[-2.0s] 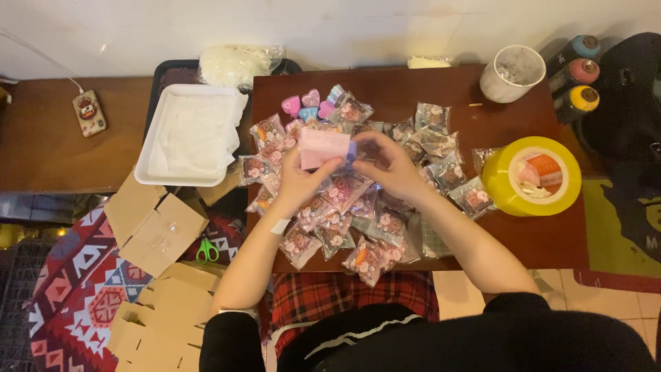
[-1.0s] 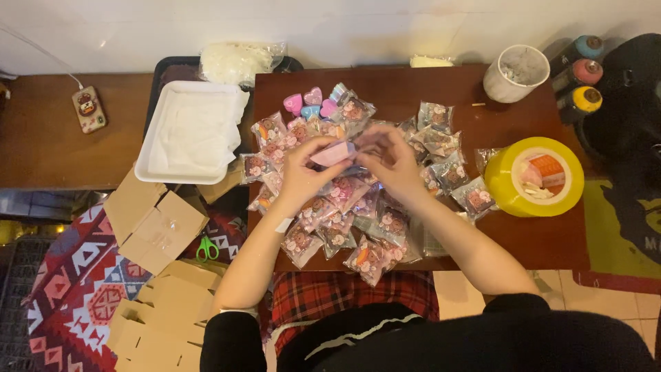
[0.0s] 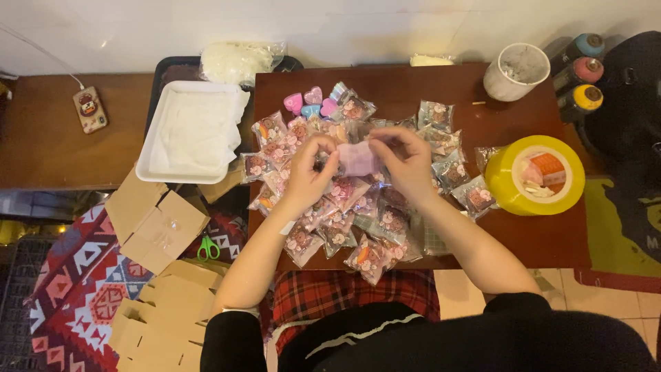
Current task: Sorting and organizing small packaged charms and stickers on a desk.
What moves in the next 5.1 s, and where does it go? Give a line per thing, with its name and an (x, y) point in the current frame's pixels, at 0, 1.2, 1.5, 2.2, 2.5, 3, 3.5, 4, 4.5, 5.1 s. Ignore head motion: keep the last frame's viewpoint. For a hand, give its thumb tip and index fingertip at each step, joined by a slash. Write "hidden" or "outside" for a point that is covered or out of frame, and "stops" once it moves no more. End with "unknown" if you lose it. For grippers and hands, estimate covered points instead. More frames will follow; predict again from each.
pink grid-backed packet: (356, 157) (358, 160) (410, 110) (416, 120) stops
green grid-backed packet: (435, 238) (435, 238) (435, 238) (435, 238) (435, 238) (458, 229) (465, 232) (471, 233) (448, 233) (473, 232)
green striped heart charm: (338, 91) (338, 91) (338, 91) (338, 91) (338, 91) (346, 80) (376, 128) (389, 135) stops
stack of empty plastic bags: (433, 243) (433, 243) (433, 243) (433, 243) (433, 243) (453, 231) (459, 232) (460, 233) (446, 231) (483, 221)
left hand: (337, 154)/(332, 151) (342, 154)/(347, 146) (333, 148)/(332, 128) (319, 133)/(318, 120) (327, 123)/(328, 99) (339, 91)/(348, 72) (369, 136)/(376, 110) (441, 215)/(458, 193) (430, 204)/(429, 200) (442, 230)/(475, 201)
right hand: (375, 145)/(374, 134) (372, 151)/(370, 142) (415, 117)/(422, 103) (430, 162)/(435, 142) (456, 226)/(464, 202) (458, 217)/(462, 201) (466, 211)/(483, 193) (460, 207)/(467, 196) (463, 206)/(447, 198) (427, 222)/(442, 199)

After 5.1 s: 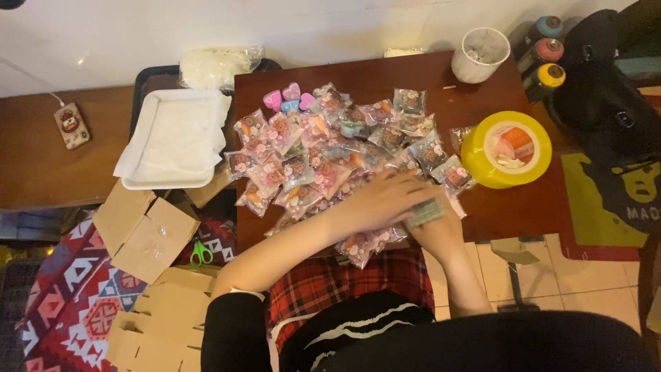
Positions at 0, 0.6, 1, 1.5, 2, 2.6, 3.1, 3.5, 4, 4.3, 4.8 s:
green grid-backed packet: (426, 212) (367, 200) (302, 124) (306, 128) (304, 127) (310, 132) (306, 130) (316, 135) (323, 145) (319, 140) (311, 135)
green striped heart charm: (351, 129) (351, 129) (351, 129) (345, 138) (345, 134) (343, 134) (340, 140) (343, 142) hidden hidden hidden
stack of empty plastic bags: (446, 207) (444, 210) (400, 226) stops
left hand: (414, 220)/(440, 190) (375, 188)/(377, 182) (296, 123)/(283, 127) (307, 127)/(301, 127) (309, 128)/(302, 120) (318, 137)/(308, 131) (314, 136)/(305, 128) (325, 145)/(312, 129) (336, 161)/(332, 142) (334, 156)/(327, 136) (323, 150)/(316, 132)
right hand: (401, 215)/(413, 191) (399, 210)/(409, 194) (396, 187)/(398, 165) (348, 149)/(355, 118) (348, 148)/(368, 116) (360, 130)/(357, 116) (358, 138)/(351, 112) (355, 137)/(355, 115) (349, 153)/(350, 118) (348, 146)/(359, 141) (349, 146)/(355, 127)

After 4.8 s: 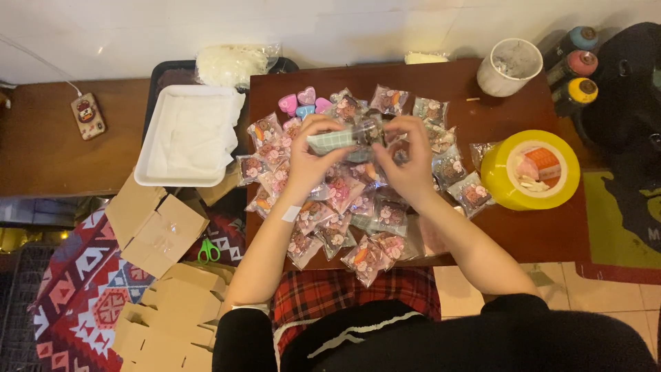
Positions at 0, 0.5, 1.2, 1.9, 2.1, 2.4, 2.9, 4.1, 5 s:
green grid-backed packet: (341, 138) (355, 134) (353, 144) (363, 153) (369, 155) (371, 157) (369, 157) (369, 155) (467, 138)
left hand: (348, 152)/(342, 133) (345, 144)/(343, 128) (357, 156)/(354, 135) (353, 153)/(345, 143) (354, 155)/(347, 146) (356, 156)/(348, 151) (354, 151)/(347, 148) (350, 153)/(353, 137) (304, 125)/(300, 111)
right hand: (376, 149)/(383, 130) (373, 148)/(380, 124) (371, 152)/(373, 146) (380, 148)/(383, 142) (383, 146)/(388, 137) (386, 144)/(388, 138) (381, 145)/(382, 137) (383, 152)/(389, 131) (453, 156)/(458, 146)

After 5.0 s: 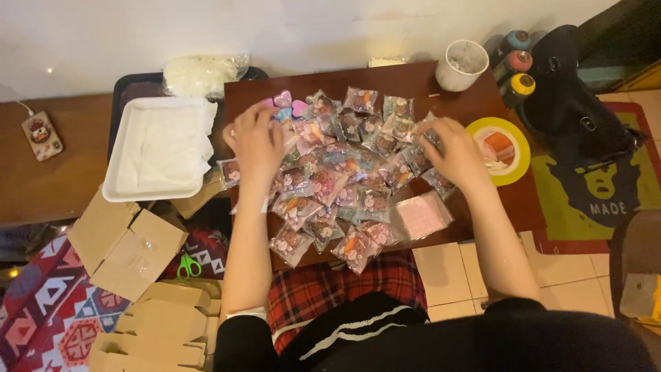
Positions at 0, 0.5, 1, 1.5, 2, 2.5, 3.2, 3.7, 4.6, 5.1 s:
pink grid-backed packet: (422, 215) (417, 212) (412, 193) (407, 202) (382, 204) (273, 107) (261, 104) (264, 109) (294, 128) (248, 109)
purple heart charm: hidden hidden hidden hidden hidden hidden hidden (312, 103) (328, 114) (329, 114)
stack of empty plastic bags: (421, 218) (416, 216) (413, 201) (410, 206) (408, 211) (388, 205) stops
left hand: (281, 123)/(276, 110) (274, 125)/(266, 112) (319, 134)/(317, 116) (395, 191)/(395, 186) (369, 209)/(367, 204) (268, 111)/(256, 124) (262, 112)/(255, 110) (265, 116)/(254, 107) (295, 139)/(285, 129) (249, 117)/(245, 113)
right hand: (421, 141)/(425, 132) (427, 213)/(434, 188) (425, 183)/(426, 176) (415, 195)/(408, 190) (404, 214)/(399, 199) (364, 150)/(364, 137) (319, 107)/(309, 87) (317, 119)/(317, 84) (327, 128)/(330, 104) (328, 121)/(327, 104)

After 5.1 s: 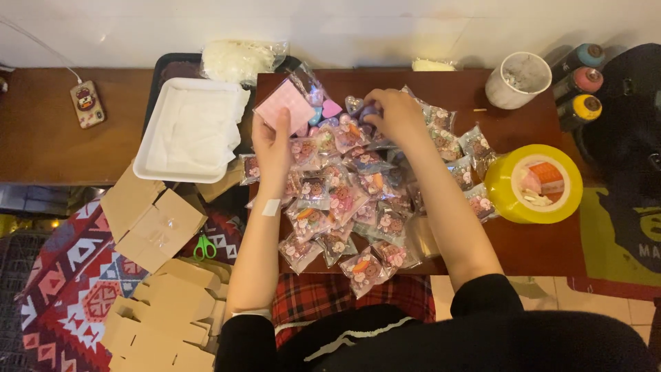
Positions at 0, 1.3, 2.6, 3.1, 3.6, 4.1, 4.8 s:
pink grid-backed packet: (287, 106) (318, 118) (314, 124) (323, 125) (330, 123) (338, 133) (339, 134)
purple heart charm: (369, 115) (337, 103) hidden hidden hidden hidden hidden
left hand: (286, 112)/(283, 106) (319, 124)/(306, 124) (316, 125)/(319, 109) (308, 119)/(321, 107) (312, 122)/(312, 108) (318, 125)/(314, 119) (315, 126)/(323, 126)
right hand: (367, 123)/(369, 104) (349, 96)/(344, 113) (336, 112)/(349, 87) (341, 113)/(341, 107) (342, 110)/(343, 99) (342, 112)/(346, 105) (355, 119)/(350, 119)

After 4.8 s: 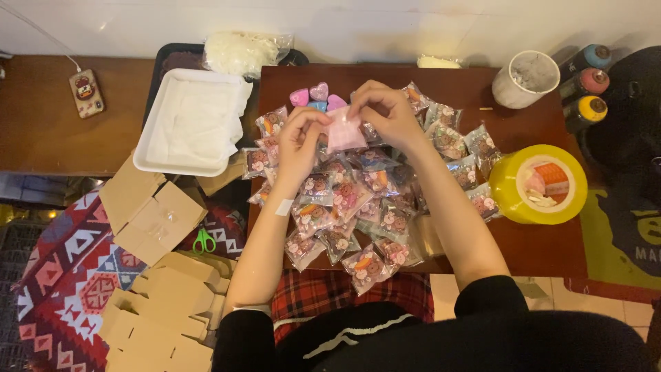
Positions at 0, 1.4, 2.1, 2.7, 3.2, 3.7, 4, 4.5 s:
pink grid-backed packet: (344, 130) (450, 89) stops
mauve glitter heart charm: hidden hidden (374, 119) (433, 77) (478, 64) (549, 80) (524, 93) (468, 99)
pink packet with orange charm: hidden (342, 127) (333, 141) (341, 141) (344, 120) (476, 112) (500, 137) (510, 161)
left hand: (320, 122)/(328, 122) (328, 124)/(331, 115) (342, 140)/(337, 131) (351, 157)/(342, 112) (353, 132)/(332, 82) (482, 133)/(468, 96) (505, 127)/(487, 99) (387, 132)/(384, 100)
right hand: (361, 115)/(355, 115) (373, 125)/(376, 108) (368, 124)/(375, 107) (426, 79)/(444, 55) (471, 64)/(496, 43) (543, 81)/(564, 62) (523, 92)/(542, 72) (460, 106)/(469, 81)

